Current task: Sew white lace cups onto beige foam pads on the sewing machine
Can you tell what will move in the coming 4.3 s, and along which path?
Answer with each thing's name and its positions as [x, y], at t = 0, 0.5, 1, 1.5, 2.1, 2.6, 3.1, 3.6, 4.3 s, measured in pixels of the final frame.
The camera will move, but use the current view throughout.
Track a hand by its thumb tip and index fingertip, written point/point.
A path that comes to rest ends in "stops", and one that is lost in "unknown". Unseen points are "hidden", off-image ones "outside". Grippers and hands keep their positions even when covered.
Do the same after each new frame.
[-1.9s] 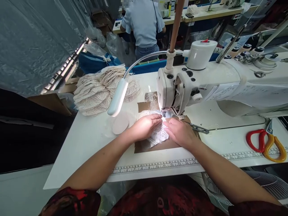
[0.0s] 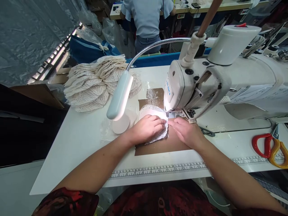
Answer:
white lace cup with beige foam pad: [155, 124] [155, 123] [155, 123] [154, 121] [154, 120] [153, 117] [153, 115] [160, 145] [158, 153]
dark metal thread snips: [206, 131] [206, 131] [206, 131] [206, 131] [206, 131] [206, 131] [200, 128] [194, 124] [175, 133]
left hand: [160, 129]/[162, 129] [160, 129]/[165, 128] [160, 130]/[167, 125] [163, 130]/[166, 121] [162, 130]/[168, 122] [162, 126]/[165, 116] [160, 125]/[161, 113] [161, 151]/[162, 131] [163, 142]/[162, 134]
right hand: [178, 126]/[167, 123] [178, 127]/[169, 125] [179, 126]/[169, 123] [178, 126]/[168, 120] [176, 131]/[167, 128] [176, 126]/[168, 121] [182, 123]/[179, 118] [200, 130]/[193, 123] [167, 138]/[167, 133]

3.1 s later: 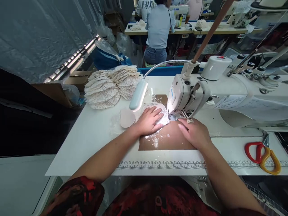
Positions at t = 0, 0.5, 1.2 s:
white lace cup with beige foam pad: [157, 116] [162, 140] [159, 147]
dark metal thread snips: [197, 130] [192, 127] [175, 130]
left hand: [163, 125]/[164, 115] [162, 145]/[164, 129] [165, 137]/[164, 131]
right hand: [182, 125]/[179, 121] [197, 133]/[192, 126] [168, 135]/[169, 131]

